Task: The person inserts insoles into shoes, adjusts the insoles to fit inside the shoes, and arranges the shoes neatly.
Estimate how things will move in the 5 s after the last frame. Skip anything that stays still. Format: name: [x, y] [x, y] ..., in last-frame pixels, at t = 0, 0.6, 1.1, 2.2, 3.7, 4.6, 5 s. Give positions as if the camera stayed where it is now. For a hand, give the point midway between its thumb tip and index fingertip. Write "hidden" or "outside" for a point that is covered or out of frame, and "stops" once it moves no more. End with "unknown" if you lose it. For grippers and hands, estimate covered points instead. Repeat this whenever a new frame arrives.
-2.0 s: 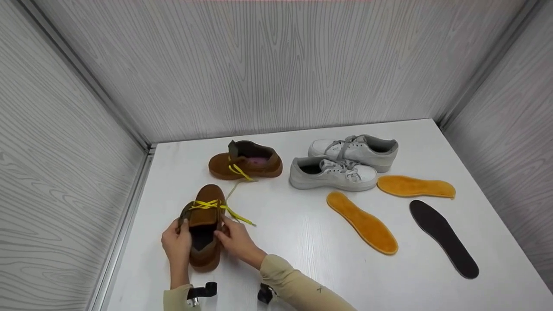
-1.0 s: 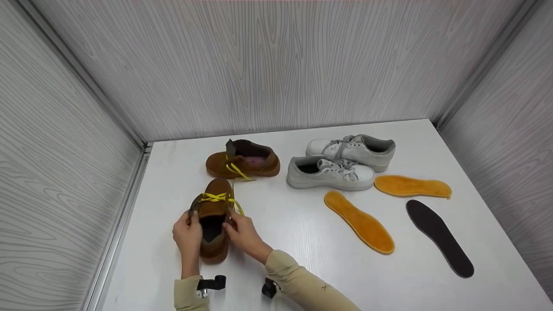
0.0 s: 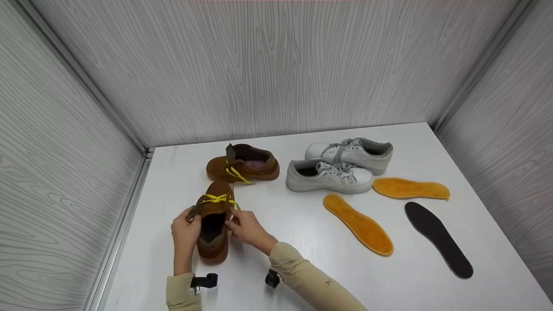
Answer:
brown shoe with yellow laces: [243, 166] [243, 166] [246, 161] [243, 161] [249, 151] [270, 159] [289, 189]
left hand: [193, 205] [211, 164] [228, 152] [234, 158] [231, 144] [241, 138] [256, 170]
right hand: [222, 210] [247, 165] [261, 152] [262, 163] [259, 153] [260, 171] [271, 211]

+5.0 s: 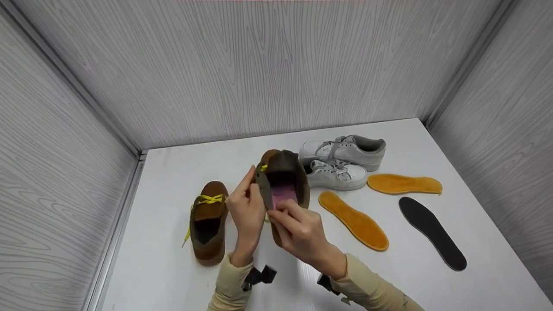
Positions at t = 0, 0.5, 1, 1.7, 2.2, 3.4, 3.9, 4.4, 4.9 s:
brown shoe with yellow laces: [283, 188] [304, 231] [303, 244] [298, 248] [299, 248] [301, 238] [301, 234] [300, 233] [297, 231]
left hand: [250, 170] [274, 212] [275, 230] [279, 240] [282, 242] [283, 230] [282, 224] [282, 223] [278, 220]
right hand: [266, 210] [286, 254] [285, 274] [307, 237] [308, 241] [309, 225] [307, 220] [307, 219] [332, 216]

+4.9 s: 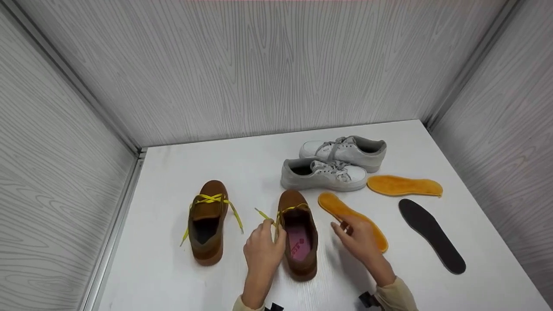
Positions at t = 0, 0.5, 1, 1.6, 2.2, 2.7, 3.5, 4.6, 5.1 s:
black insole: [432, 233] [432, 233] [427, 227] [427, 228] [427, 228] [420, 224] [389, 219] [361, 223] [337, 224]
left hand: [277, 221] [329, 220] [362, 218] [368, 217] [372, 211] [376, 208] [371, 195] [346, 187] [323, 185]
right hand: [331, 217] [387, 215] [416, 217] [421, 225] [421, 225] [414, 220] [383, 213] [350, 211] [325, 211]

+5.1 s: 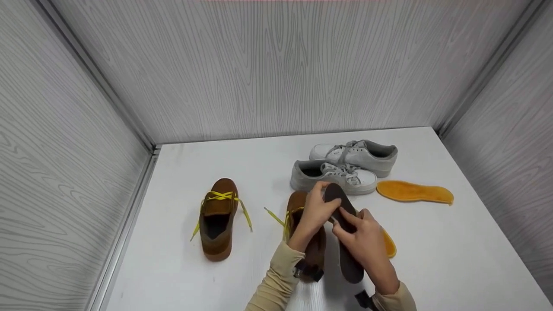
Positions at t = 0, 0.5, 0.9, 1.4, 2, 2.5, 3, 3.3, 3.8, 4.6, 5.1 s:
brown shoe with yellow laces: [295, 221] [295, 221] [295, 221] [305, 230] [310, 226] [311, 221] [310, 217] [309, 211] [312, 215] [311, 223] [311, 222]
black insole: [347, 225] [337, 232] [330, 237] [326, 246] [312, 232] [312, 218] [311, 216] hidden hidden [310, 222] [310, 220]
left hand: [333, 187] [316, 190] [302, 191] [300, 202] stops
right hand: [335, 212] [325, 220] [317, 228] [313, 246] [304, 246] [299, 230] [299, 228] [299, 220] [297, 218] [296, 234] [295, 230]

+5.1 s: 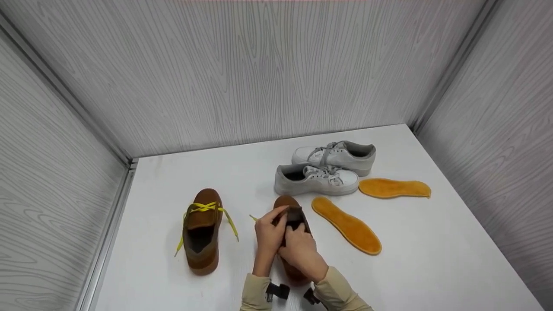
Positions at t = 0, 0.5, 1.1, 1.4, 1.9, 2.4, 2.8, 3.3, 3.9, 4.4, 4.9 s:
brown shoe with yellow laces: [295, 229] [294, 231] [294, 232] [294, 232] [294, 231] [295, 229] [295, 239] [294, 240] [293, 240] [291, 240] [264, 232]
black insole: [294, 226] [295, 229] [297, 229] [295, 229] [294, 228] [299, 235] [299, 235] [299, 244] [298, 243] [295, 243] [266, 235]
left hand: [283, 204] [283, 205] [283, 205] [283, 205] [283, 205] [281, 206] [277, 217] [277, 233] [281, 244] [274, 247] [247, 240]
right hand: [281, 235] [288, 241] [287, 237] [283, 238] [284, 242] [282, 234] [298, 217] [302, 227] [303, 227] [300, 226] [274, 220]

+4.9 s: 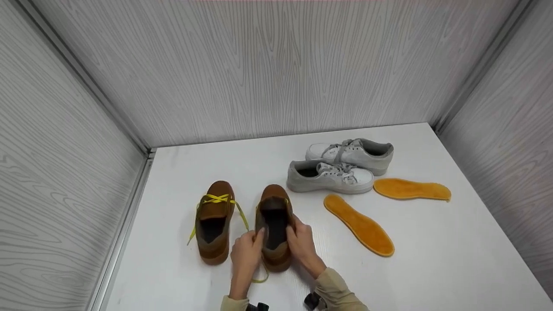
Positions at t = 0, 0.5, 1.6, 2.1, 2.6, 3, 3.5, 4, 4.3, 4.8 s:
brown shoe with yellow laces: [275, 227] [260, 218] [249, 216] stops
black insole: [276, 231] [260, 219] [249, 220] [248, 222] [248, 222] [247, 222] [248, 221] hidden hidden hidden
left hand: [257, 234] [239, 226] [227, 218] [226, 217] [226, 216] [226, 216] [230, 203] [263, 180] [281, 168] [293, 154]
right hand: [284, 215] [268, 204] [257, 206] [255, 207] [257, 207] [256, 206] [258, 206] [288, 186] [301, 181] [310, 174]

